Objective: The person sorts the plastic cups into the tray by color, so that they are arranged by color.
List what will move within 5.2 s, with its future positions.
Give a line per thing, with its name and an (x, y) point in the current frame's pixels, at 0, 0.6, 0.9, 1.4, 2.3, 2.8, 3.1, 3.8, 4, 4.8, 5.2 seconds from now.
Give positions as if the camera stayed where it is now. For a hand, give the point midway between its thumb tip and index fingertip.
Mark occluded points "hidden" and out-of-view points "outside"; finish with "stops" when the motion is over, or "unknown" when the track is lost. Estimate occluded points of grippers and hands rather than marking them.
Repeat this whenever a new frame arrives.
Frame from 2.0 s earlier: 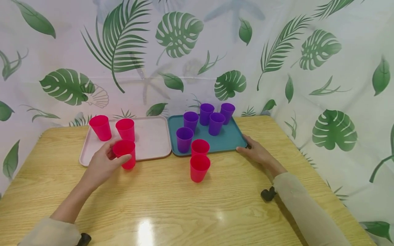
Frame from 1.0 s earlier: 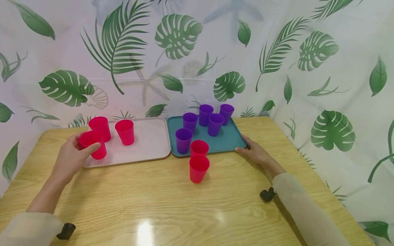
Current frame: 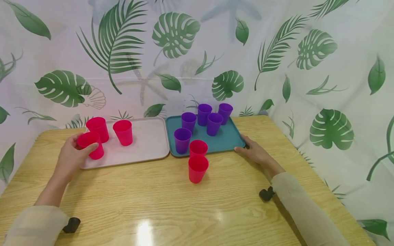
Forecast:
left hand: (104, 137) (98, 132) (91, 124) (91, 121) (127, 137) (148, 147) (161, 152) (183, 158) (188, 159) (203, 159) (205, 161)

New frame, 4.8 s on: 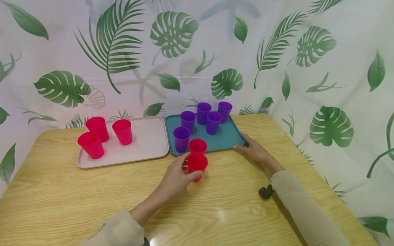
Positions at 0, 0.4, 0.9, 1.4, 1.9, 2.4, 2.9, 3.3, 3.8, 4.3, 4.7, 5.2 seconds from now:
red plastic cup: (197, 167) (198, 168) (196, 173) (180, 168) (161, 157) (151, 143) (149, 132) (146, 126) stops
left hand: (203, 158) (204, 160) (204, 163) (189, 158) (172, 149) (161, 136) (160, 125) (156, 119) (158, 117) (155, 118) (156, 115) (156, 105)

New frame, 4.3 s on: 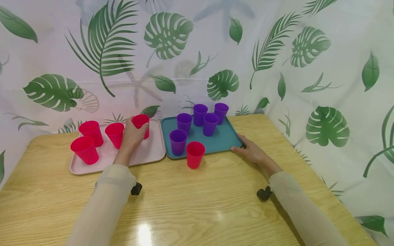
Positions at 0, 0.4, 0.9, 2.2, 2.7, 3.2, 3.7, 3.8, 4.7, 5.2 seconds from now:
left hand: (151, 121) (152, 117) (152, 107) (160, 124) (175, 137) (184, 146) (190, 151) (191, 152) (198, 149) (201, 146)

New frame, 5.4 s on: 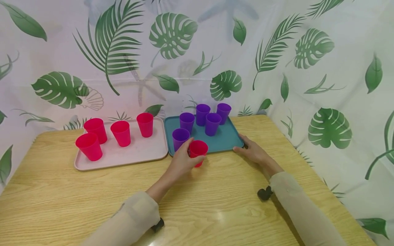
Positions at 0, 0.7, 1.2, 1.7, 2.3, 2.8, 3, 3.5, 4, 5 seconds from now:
red plastic cup: (198, 153) (201, 156) (202, 162) (192, 166) (181, 166) (166, 160) (158, 157) (142, 148) (133, 141) (139, 141)
left hand: (205, 144) (209, 148) (210, 153) (202, 155) (191, 156) (176, 150) (168, 146) (153, 138) (144, 131) (149, 134)

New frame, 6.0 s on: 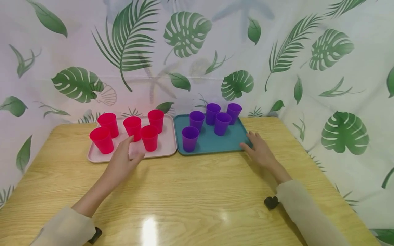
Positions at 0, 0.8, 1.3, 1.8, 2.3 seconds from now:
left hand: (150, 143) (144, 155) (124, 159) (109, 158) unknown
right hand: (246, 137) (228, 149) unknown

